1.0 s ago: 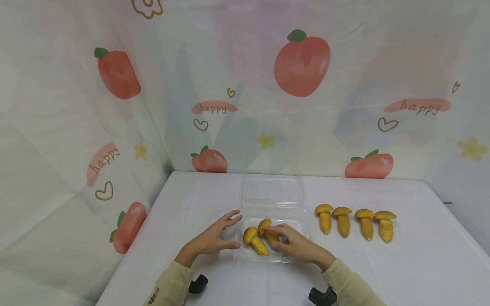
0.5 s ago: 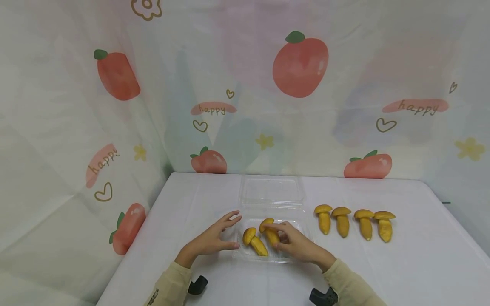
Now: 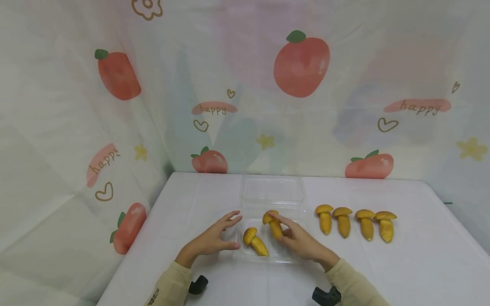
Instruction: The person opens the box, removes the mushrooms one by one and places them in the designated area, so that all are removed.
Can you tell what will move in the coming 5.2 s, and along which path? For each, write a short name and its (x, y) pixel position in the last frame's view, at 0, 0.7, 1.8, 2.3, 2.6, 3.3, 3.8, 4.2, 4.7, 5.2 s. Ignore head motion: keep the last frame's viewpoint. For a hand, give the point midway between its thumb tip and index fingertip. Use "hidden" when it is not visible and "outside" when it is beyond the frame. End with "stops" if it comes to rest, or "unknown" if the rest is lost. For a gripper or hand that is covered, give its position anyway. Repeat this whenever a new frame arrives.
yellow mushroom with brown cap: (274, 224) (288, 219) (314, 214) (325, 215) (332, 213) (352, 214) (365, 216) (376, 216) (394, 218) (408, 220)
right hand: (282, 226) (293, 219) (320, 215) (330, 215) (337, 215) (356, 214) (369, 215) (380, 216) (397, 215) (411, 215)

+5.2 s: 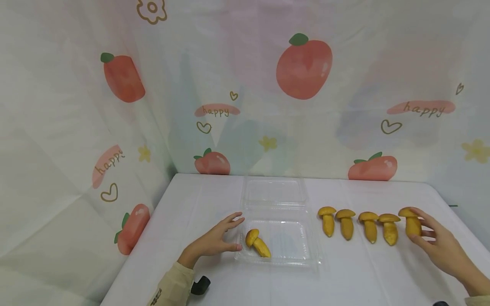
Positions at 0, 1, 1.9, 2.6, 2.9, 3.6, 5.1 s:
yellow mushroom with brown cap: (412, 223) (416, 232) (413, 233) stops
right hand: (415, 218) (420, 228) (418, 229) (426, 224) (429, 216) (396, 212) (331, 217)

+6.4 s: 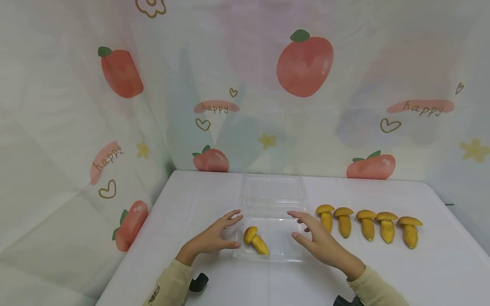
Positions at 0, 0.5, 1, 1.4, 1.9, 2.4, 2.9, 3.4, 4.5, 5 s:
yellow mushroom with brown cap: (256, 241) (256, 241) (256, 241) (256, 241) (256, 241) (254, 241) (254, 242) (264, 234) (287, 225) (301, 222)
right hand: (297, 222) (287, 225) (280, 226) (273, 228) (266, 235) (260, 238) (259, 239) (268, 230) (291, 221) (304, 218)

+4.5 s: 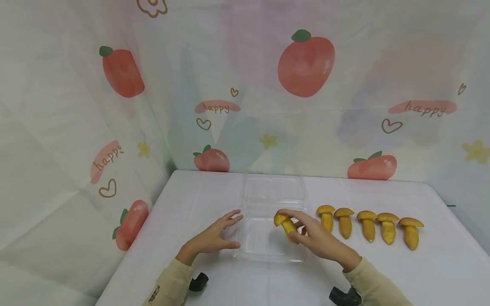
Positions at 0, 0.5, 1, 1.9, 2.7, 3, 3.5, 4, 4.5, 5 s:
yellow mushroom with brown cap: (287, 225) (301, 223) (313, 220) (334, 220) (365, 224) (377, 223) (397, 222) (413, 223) (427, 226) (437, 229)
right hand: (291, 221) (305, 219) (316, 216) (338, 216) (369, 218) (381, 218) (401, 217) (417, 216) (431, 218) (443, 223)

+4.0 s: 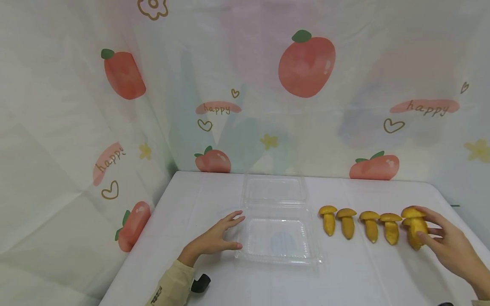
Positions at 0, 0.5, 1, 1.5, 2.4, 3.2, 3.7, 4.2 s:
yellow mushroom with brown cap: (416, 224) (431, 226) (440, 230) (445, 234) (441, 238) stops
right hand: (420, 216) (435, 218) (447, 223) (453, 228) (451, 235) (450, 235) (451, 232) (459, 233)

